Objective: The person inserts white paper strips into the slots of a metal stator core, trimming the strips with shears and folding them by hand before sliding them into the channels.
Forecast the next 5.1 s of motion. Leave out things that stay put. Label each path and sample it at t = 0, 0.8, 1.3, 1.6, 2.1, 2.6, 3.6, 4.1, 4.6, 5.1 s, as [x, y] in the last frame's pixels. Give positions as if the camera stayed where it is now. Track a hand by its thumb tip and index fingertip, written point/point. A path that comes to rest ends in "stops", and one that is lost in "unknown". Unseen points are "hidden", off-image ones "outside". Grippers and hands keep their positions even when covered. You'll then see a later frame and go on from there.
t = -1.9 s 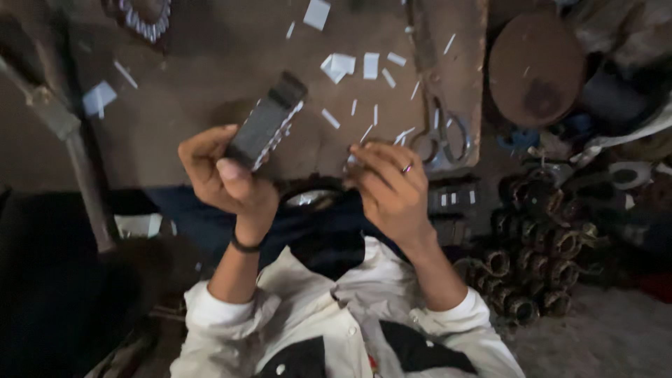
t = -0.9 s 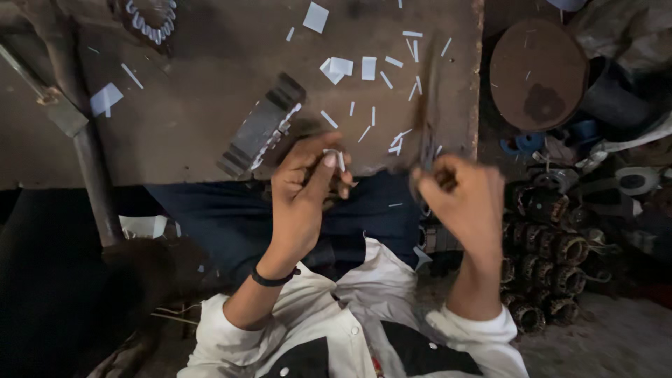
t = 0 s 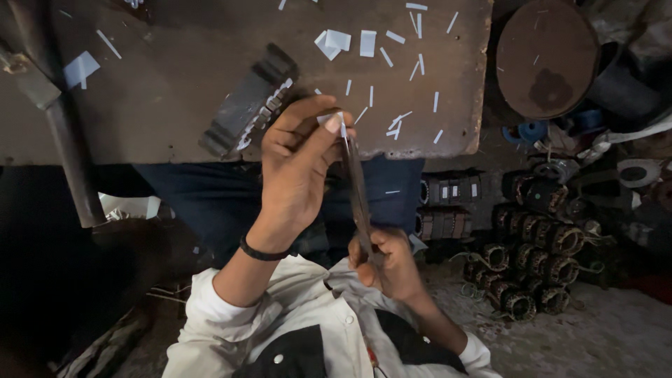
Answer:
large metal shears: [360, 205] [367, 200] [369, 200] [362, 206] [361, 202] [374, 198] [367, 194] [366, 193] [368, 196] [433, 111]
white paper piece: [333, 122] [332, 123] [337, 130] [331, 123] [340, 126] [338, 127] [347, 119] [345, 122] [344, 122] [351, 136]
left hand: [331, 124]/[332, 103] [330, 131]/[334, 109] [325, 129]/[334, 117] [323, 124]/[328, 108] [340, 130]/[343, 109] [333, 116]/[335, 103] [347, 129]/[344, 104] [347, 135]/[345, 109] [347, 133]/[344, 113] [344, 136]/[341, 122]
right hand: [358, 283]/[357, 258] [358, 247]/[360, 252] [362, 276]/[362, 256] [362, 282]/[359, 258] [353, 273]/[354, 252] [360, 243]/[364, 251] [345, 236]/[369, 229] [354, 228]/[368, 233] [359, 237]/[363, 235] [427, 171]/[437, 145]

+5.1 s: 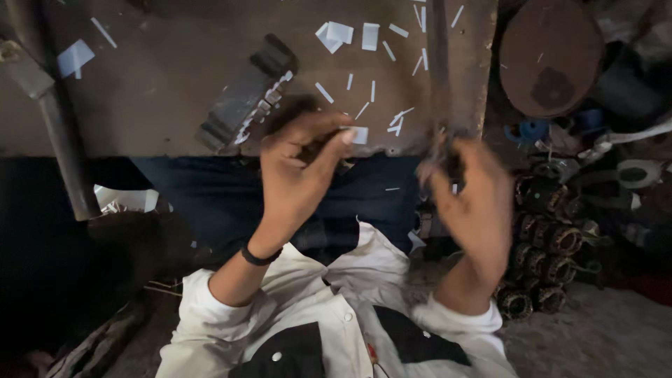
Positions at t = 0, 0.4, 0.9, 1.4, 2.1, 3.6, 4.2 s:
metal stator core: [247, 92] [247, 92] [247, 92] [247, 92] [286, 94] [295, 76] [284, 92]
large metal shears: [441, 110] [438, 71] stops
white paper piece: [357, 134] [384, 169] [377, 183] [344, 189] [313, 125] hidden hidden
left hand: [349, 134]/[347, 120] [374, 171]/[373, 162] [367, 189]/[366, 174] [336, 201]/[341, 197] [290, 113]/[259, 113] [311, 98]/[271, 105] [281, 114]/[274, 108]
right hand: [433, 171]/[443, 145] [387, 166]/[396, 156] [387, 176]/[390, 175] [363, 186]/[351, 183] [323, 134]/[331, 125] [318, 100]/[338, 87] [367, 79]/[380, 37]

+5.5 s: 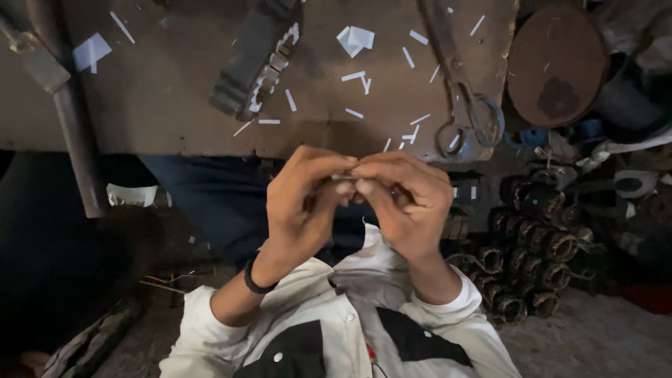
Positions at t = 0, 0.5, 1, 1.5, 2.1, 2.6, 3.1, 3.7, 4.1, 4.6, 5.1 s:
large metal shears: [455, 76] [452, 72] [398, 186] [347, 202] [354, 202] [361, 198] [355, 203] [358, 201] [379, 188] [420, 168] [415, 166]
white paper piece: [344, 176] [328, 157] [307, 126] [317, 123] [320, 131] [319, 127] [320, 119] [330, 130] hidden hidden hidden
left hand: [343, 179]/[347, 164] [319, 154]/[332, 144] [310, 127]/[314, 107] [315, 122]/[320, 98] [327, 132]/[333, 114] [314, 126]/[320, 113] [311, 120]/[316, 102] [331, 136]/[335, 114] [323, 95]/[328, 68] [358, 57]/[356, 34] [366, 81]/[387, 55]
right hand: [358, 178]/[358, 167] [460, 131]/[483, 110] [370, 253]/[366, 227] [342, 273]/[349, 252] [346, 251]/[359, 251] [349, 250]/[361, 248] [345, 268]/[355, 249] [339, 255]/[356, 246] [355, 237]/[368, 234] [386, 220]/[393, 220] [386, 219]/[389, 222]

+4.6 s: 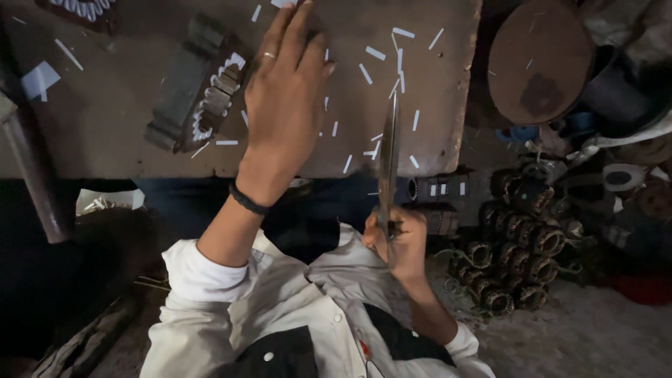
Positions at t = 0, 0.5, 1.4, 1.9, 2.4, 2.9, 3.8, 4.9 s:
large metal shears: [387, 181] [383, 180] [324, 204] [333, 202] [350, 197] [338, 201] [341, 199] [373, 183]
white paper piece: hidden hidden [279, 128] [281, 142] [285, 139] [289, 125] [295, 136] [270, 69]
white paper piece: [288, 72] [288, 72] [288, 72] [288, 72] [288, 72] [288, 72] [288, 72] [307, 188]
left hand: [323, 68]/[319, 44] [330, 94]/[348, 67] [271, 128]/[272, 106] [295, 145]/[300, 122] [284, 127]/[283, 120] [286, 124]/[290, 103] [307, 139]/[309, 118] [306, 188]/[305, 180]
right hand: [362, 228]/[370, 228] [362, 227]/[366, 231] [314, 270]/[331, 251] [324, 253]/[334, 249] [340, 248]/[345, 250] [319, 265]/[336, 247] [323, 250]/[341, 245] [349, 229]/[358, 231]

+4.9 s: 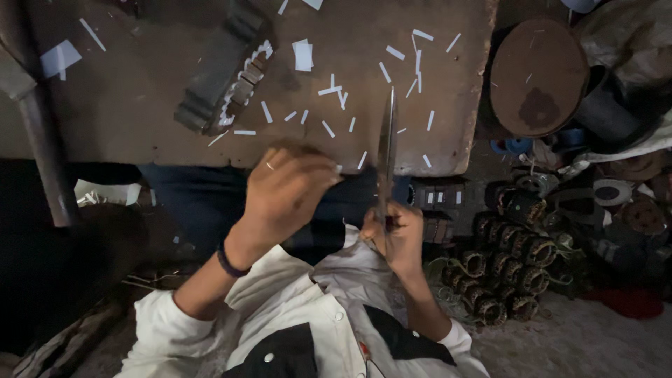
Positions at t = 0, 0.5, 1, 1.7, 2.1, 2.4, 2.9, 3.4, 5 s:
large metal shears: [385, 178] [357, 191] [343, 194] [348, 193] [363, 187] [360, 189] [348, 190] [355, 186] [458, 92]
white paper piece: [337, 169] [311, 117] [315, 115] [314, 121] [326, 131] [330, 110] [329, 106] [331, 116] hidden
left hand: [327, 175]/[328, 167] [302, 119]/[308, 103] [301, 115]/[300, 91] [320, 122]/[326, 106] [321, 116]/[316, 105] [320, 108]/[330, 91] [320, 106]/[324, 80] [340, 121]/[343, 101] [428, 12]/[406, 21]
right hand: [359, 222]/[368, 225] [337, 251]/[349, 235] [335, 265]/[342, 242] [330, 242]/[349, 239] [347, 235]/[356, 235] [341, 241]/[355, 235] [333, 251]/[349, 237] [336, 236]/[354, 235] [411, 122]/[423, 135]

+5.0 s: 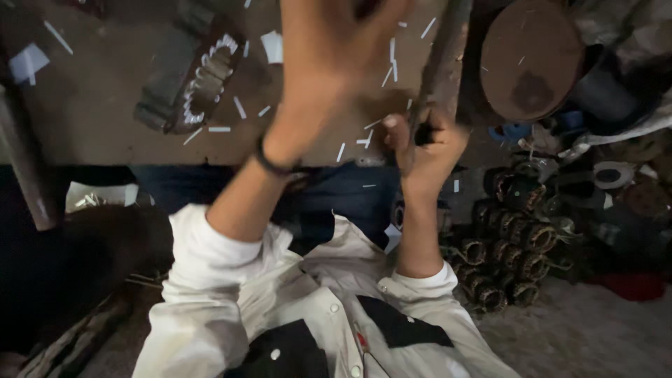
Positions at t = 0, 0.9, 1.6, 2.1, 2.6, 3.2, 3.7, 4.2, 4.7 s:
large metal shears: [436, 79] [375, 176] [344, 188] [341, 189] [348, 188] [354, 187] [341, 190] [343, 188] [354, 187]
white paper piece: hidden [321, 105] [300, 102] [308, 116] [304, 120] [318, 126] [294, 110] [310, 122] [304, 116]
left hand: outside/[373, 5] [310, 102]/[318, 85] [301, 106]/[302, 81] [310, 119]/[316, 97] [304, 127]/[308, 115] [310, 128]/[319, 111] [291, 115]/[294, 92] [313, 128]/[319, 106] [302, 119]/[294, 104]
right hand: [388, 112]/[403, 125] [347, 234]/[357, 220] [330, 250]/[342, 233] [327, 248]/[340, 234] [337, 238]/[346, 241] [338, 235]/[346, 239] [333, 258]/[342, 241] [323, 244]/[340, 237] [342, 231]/[346, 234]

